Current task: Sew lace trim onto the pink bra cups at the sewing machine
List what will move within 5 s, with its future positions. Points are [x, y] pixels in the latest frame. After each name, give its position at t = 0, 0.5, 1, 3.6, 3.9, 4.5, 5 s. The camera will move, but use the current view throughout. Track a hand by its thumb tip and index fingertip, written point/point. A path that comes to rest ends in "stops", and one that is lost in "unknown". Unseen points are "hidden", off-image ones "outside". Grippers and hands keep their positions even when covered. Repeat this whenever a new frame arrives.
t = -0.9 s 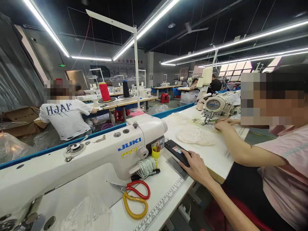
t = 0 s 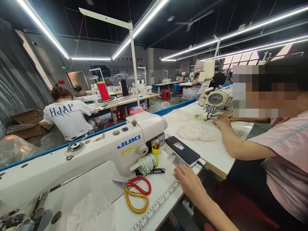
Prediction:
sheer white mesh piece: hidden [194, 175] outside hidden hidden hidden hidden
right hand: [176, 172]/[176, 180] [200, 160]/[202, 170] [178, 211]/[179, 228] unknown

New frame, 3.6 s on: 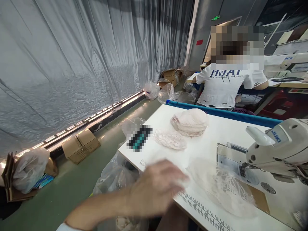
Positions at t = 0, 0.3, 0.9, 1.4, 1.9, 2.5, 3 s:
left hand: [188, 188]/[195, 179] outside outside outside outside outside outside

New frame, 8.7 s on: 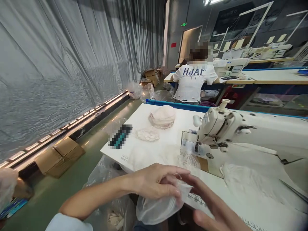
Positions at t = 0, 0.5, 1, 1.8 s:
sheer white mesh piece: [159, 204] [146, 204] [139, 174] [140, 163]
left hand: [181, 193]/[192, 173] [143, 186]/[157, 189] [137, 153]/[140, 159] [141, 146]/[140, 148]
right hand: [194, 215]/[183, 182] [155, 190]/[164, 203] [147, 161]/[151, 173] [145, 150]/[146, 146]

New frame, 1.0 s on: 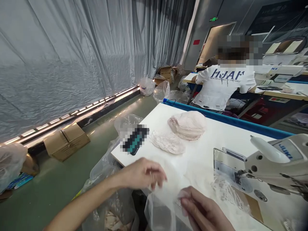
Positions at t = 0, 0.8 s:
sheer white mesh piece: [166, 209] [159, 182]
left hand: [165, 176]/[166, 183] [161, 159]/[159, 161]
right hand: [179, 193]/[183, 210] [166, 166]/[167, 159]

